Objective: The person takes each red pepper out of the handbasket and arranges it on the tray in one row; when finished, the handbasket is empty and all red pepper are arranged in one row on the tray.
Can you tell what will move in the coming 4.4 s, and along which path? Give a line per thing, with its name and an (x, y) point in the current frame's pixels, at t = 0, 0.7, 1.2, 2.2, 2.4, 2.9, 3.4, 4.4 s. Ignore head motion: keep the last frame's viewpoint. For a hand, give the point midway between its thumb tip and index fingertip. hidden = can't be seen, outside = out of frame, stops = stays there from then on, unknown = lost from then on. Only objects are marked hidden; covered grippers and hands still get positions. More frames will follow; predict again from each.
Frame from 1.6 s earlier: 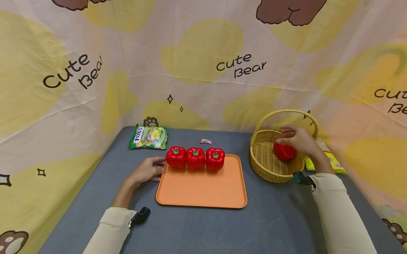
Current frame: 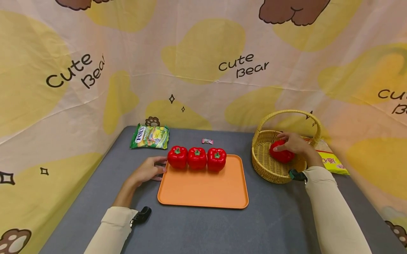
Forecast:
red bell pepper: (282, 152) (282, 153) (278, 150) (258, 154) (251, 156) (241, 160) (238, 161) (236, 161)
right hand: (273, 143) (275, 146) (275, 144) (259, 152) (252, 154) (242, 158) (238, 160) (236, 159)

